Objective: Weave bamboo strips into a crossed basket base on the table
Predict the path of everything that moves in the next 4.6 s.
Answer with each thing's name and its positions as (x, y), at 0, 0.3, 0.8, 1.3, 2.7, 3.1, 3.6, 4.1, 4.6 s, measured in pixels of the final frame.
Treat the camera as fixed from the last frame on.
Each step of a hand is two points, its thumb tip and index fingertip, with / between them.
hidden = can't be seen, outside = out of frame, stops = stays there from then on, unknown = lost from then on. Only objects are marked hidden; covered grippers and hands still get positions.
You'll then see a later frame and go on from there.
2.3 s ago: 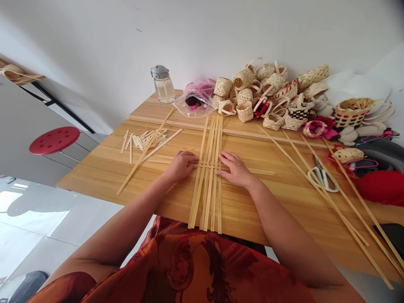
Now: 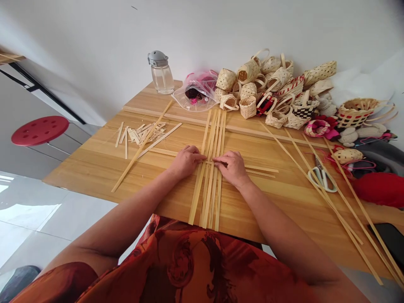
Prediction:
left hand: (201, 159)/(208, 158) (207, 162)/(207, 157) (209, 162)/(207, 161) (209, 162)/(213, 157) (210, 163)/(213, 160) (216, 177)/(213, 161) (215, 180)/(214, 165) (215, 177)/(215, 166) (210, 151)/(210, 143)
right hand: (216, 162)/(213, 160) (217, 163)/(213, 160) (215, 163)/(213, 161) (226, 166)/(219, 159) (216, 172)/(220, 161) (213, 167)/(217, 156) (202, 199)/(211, 160) (204, 203)/(215, 160) unknown

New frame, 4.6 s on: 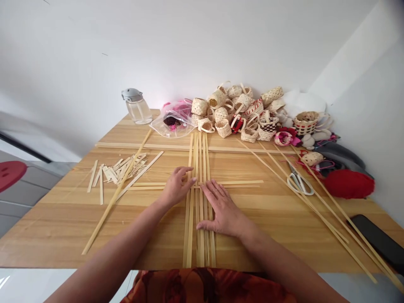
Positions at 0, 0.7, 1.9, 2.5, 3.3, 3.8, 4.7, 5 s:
left hand: (195, 178)/(193, 168) (190, 174)/(189, 162) (189, 169)/(191, 163) (194, 170)/(194, 164) (204, 229)/(212, 205) (204, 229)/(210, 201) (206, 231)/(208, 199) (203, 227)/(207, 201)

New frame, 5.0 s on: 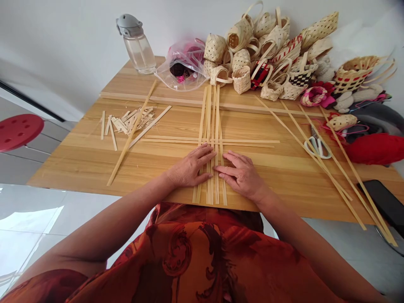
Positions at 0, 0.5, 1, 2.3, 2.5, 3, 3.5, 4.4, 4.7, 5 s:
small woven basket with loop handle: (220, 76) (220, 76) (220, 76) (220, 76) (220, 76) (220, 76) (220, 76) (220, 76) (220, 76) (222, 59)
left hand: (212, 175)/(217, 154) (212, 176)/(216, 157) (215, 186)/(217, 160) (201, 123)/(209, 115) (203, 121)/(207, 112) (212, 113)/(207, 114) (217, 122)/(212, 117) (223, 109)/(224, 108) stops
right hand: (221, 174)/(215, 168) (221, 175)/(214, 168) (222, 180)/(215, 171) (222, 125)/(222, 116) (221, 120)/(224, 112) (219, 128)/(223, 114) (219, 126)/(222, 112) (223, 110)/(221, 108) (225, 89)/(221, 83) (231, 56)/(226, 44)

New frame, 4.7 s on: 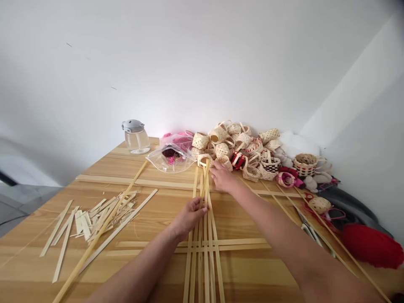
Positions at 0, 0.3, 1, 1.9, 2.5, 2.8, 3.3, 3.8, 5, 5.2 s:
small woven basket with loop handle: (205, 161) (207, 152) (196, 127) (203, 164) (203, 164) (205, 163) (214, 134) (201, 141) stops
small woven basket: (223, 163) (223, 163) (223, 163) (221, 164) (191, 132) stops
left hand: (212, 207)/(212, 201) (212, 208)/(212, 201) (212, 211)/(211, 203) (209, 211)/(209, 202) (205, 215)/(208, 205) (203, 217)/(208, 204) (204, 216)/(208, 201) (205, 215)/(210, 199) (209, 210)/(207, 201) (210, 210)/(210, 205)
right hand: (212, 175)/(208, 168) (215, 154)/(211, 145) (203, 136)/(208, 122) (224, 163)/(227, 165) (210, 164)/(207, 162) (208, 159)/(208, 159) (220, 136)/(220, 135) (227, 173)/(224, 174) (329, 235)/(327, 230) (329, 235)/(327, 233)

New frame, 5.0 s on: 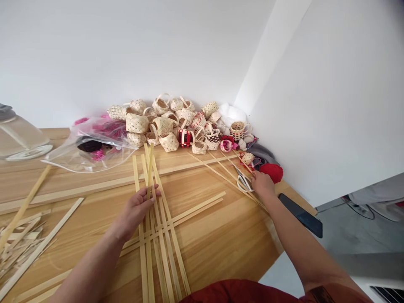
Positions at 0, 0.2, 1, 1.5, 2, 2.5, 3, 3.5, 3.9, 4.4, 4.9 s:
long bamboo strip: (260, 182) (260, 181) (230, 193) (202, 185) (168, 192) (160, 198) (151, 207) (155, 205) (153, 211) (156, 213) (155, 217)
left hand: (158, 196)/(157, 186) (159, 195)/(160, 190) (157, 197)/(159, 187) (156, 198)/(158, 186) (156, 198)/(159, 185) (158, 203)/(154, 184) (155, 204)/(138, 180) (162, 231)/(150, 205) (162, 231)/(152, 208) (161, 232)/(150, 212) (161, 233)/(151, 214)
right hand: (253, 177)/(252, 174) (253, 177)/(252, 176) (211, 183)/(211, 186) (185, 177)/(185, 180) (174, 187)/(170, 182) (171, 193)/(168, 192) (173, 196)/(170, 195) (171, 198)/(170, 198) (170, 202)/(167, 202) (175, 201)/(174, 203) (172, 206)/(170, 209)

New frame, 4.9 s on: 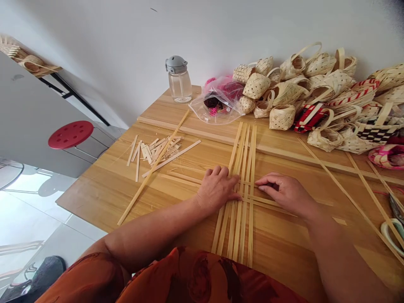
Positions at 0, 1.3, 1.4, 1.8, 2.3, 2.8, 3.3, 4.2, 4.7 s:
short pale bamboo strip: (173, 157) (181, 152) (181, 152) (176, 156) (176, 156) (176, 156) (176, 155) (173, 159) (173, 159)
left hand: (241, 199)/(237, 178) (171, 171)/(169, 172) (170, 169)/(169, 171) (179, 158)/(177, 158) (215, 183)/(212, 186) (173, 143)/(167, 143) (163, 176)/(159, 158) (242, 206)/(249, 185) (243, 208)/(239, 186)

